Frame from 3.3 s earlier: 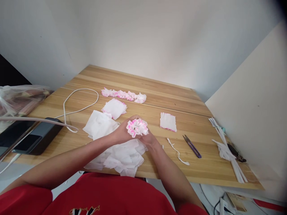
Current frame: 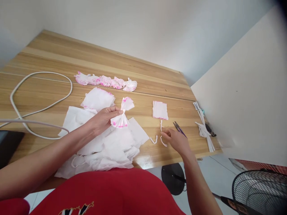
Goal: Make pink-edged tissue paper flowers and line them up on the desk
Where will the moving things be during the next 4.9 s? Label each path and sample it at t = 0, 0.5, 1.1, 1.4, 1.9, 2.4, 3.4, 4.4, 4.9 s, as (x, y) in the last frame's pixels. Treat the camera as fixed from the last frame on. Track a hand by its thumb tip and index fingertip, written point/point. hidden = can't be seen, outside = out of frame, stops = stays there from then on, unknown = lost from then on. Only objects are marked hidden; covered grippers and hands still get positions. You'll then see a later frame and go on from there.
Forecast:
pink-edged pleated tissue flower: (123, 112) (124, 112) (120, 110) (121, 107) (126, 101) (124, 98) (129, 102) (132, 95) (125, 92)
long twisted white tie strip: (161, 134) (149, 115) (127, 112) (116, 106) (119, 96) (128, 100) hidden hidden hidden
left hand: (124, 112)/(122, 115) (125, 112)/(124, 113) (123, 108)/(122, 111) (124, 108)/(123, 107) (125, 100)/(124, 106) (124, 95)/(122, 101) (129, 99)/(124, 104) (130, 99)/(130, 99) (126, 93)/(127, 98)
right hand: (163, 132)/(166, 137) (150, 116)/(151, 117) (128, 112)/(122, 111) (124, 107)/(120, 108) (126, 100)/(126, 105) (134, 101)/(134, 104) (134, 105)/(135, 108) (136, 98)/(135, 104) (130, 95)/(131, 101)

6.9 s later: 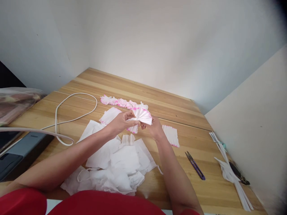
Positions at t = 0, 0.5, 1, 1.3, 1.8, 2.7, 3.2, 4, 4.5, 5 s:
pink-edged pleated tissue flower: (140, 118) (138, 119) (133, 124) (134, 130) (134, 130) (138, 119) (134, 122) (127, 114) (124, 112) (121, 110)
left hand: (142, 122)/(140, 119) (139, 119)/(144, 117) (137, 116)/(133, 123) (139, 121)/(138, 124) (139, 122)/(141, 122) (136, 127)/(140, 120) (138, 131)/(138, 130) (140, 121)/(137, 121) (134, 111)/(134, 120) (129, 106)/(127, 117)
right hand: (140, 120)/(142, 124) (141, 118)/(142, 122) (139, 119)/(139, 124) (138, 119)/(139, 124) (139, 118)/(139, 123) (140, 119)/(141, 119) (136, 121)/(137, 122) (131, 122)/(132, 128) (130, 123)/(132, 127) (125, 127)/(129, 113)

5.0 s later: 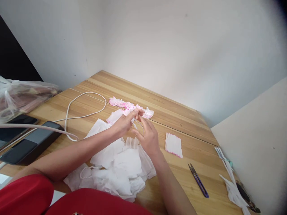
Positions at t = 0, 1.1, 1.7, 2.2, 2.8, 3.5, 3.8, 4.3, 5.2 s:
pink-edged pleated tissue flower: (131, 113) (133, 118) (128, 113) (128, 116) (132, 117) (128, 114) (130, 120) (130, 125) (141, 136)
long twisted white tie strip: (134, 122) hidden (136, 122) (136, 125) (136, 131) (135, 124) (135, 132) (134, 137) hidden
left hand: (139, 110)/(135, 120) (144, 118)/(144, 127) (136, 108)/(134, 118) (138, 109)/(133, 117) (142, 112)/(136, 122) (136, 109)/(132, 120) (140, 113)/(135, 123) (141, 119)/(135, 130) (144, 137)/(146, 133)
right hand: (132, 129)/(138, 116) (141, 124)/(142, 134) (144, 123)/(143, 117) (150, 127)/(143, 118) (138, 128)/(135, 128) (142, 123)/(139, 124) (143, 134)/(135, 128) (137, 136)/(132, 136) (138, 132)/(140, 136)

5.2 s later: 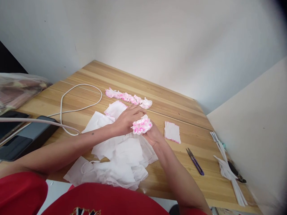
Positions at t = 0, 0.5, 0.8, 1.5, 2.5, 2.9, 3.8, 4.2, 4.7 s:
pink-edged pleated tissue flower: (142, 125) (151, 113) (152, 113) (146, 99) (141, 98) (142, 99) (142, 100) (144, 100) (145, 101)
pile of white tissue sheets: (119, 156) (120, 152) (123, 147) (126, 146) stops
left hand: (145, 126)/(146, 122) (125, 177)/(129, 176) (137, 152)/(142, 148) (154, 103)/(150, 114) (143, 99)/(147, 102) (145, 100)/(149, 103) (146, 101)/(146, 105) (149, 103)/(149, 104) (148, 103)/(148, 106)
right hand: (138, 121)/(141, 125) (146, 115)/(150, 120) (146, 117)/(150, 121) (150, 105)/(149, 111) (147, 109)/(149, 106) (149, 108)/(146, 109) (147, 109)/(144, 109) (151, 106)/(150, 108) (151, 110)/(148, 111)

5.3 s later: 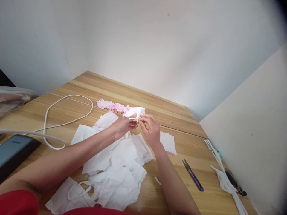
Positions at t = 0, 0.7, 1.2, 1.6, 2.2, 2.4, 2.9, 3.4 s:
pink-edged pleated tissue flower: (135, 113) (136, 114) (135, 113) (138, 114) (137, 114) (136, 113) (133, 119) (136, 116)
long twisted white tie strip: (135, 119) (139, 121) (137, 119) (140, 123) hidden hidden hidden hidden
left hand: (139, 119)/(136, 119) (138, 114)/(139, 117) (137, 113)/(137, 118) (141, 118)/(140, 119) (139, 117)/(137, 119) (139, 117)/(136, 119) (136, 125)/(130, 132) (134, 125)/(135, 123)
right hand: (141, 121)/(139, 121) (140, 119)/(140, 119) (139, 121)/(137, 121) (139, 120)/(140, 126) (139, 119)/(138, 124) (139, 119)/(138, 118) (138, 124)/(135, 124) (131, 127)/(135, 114)

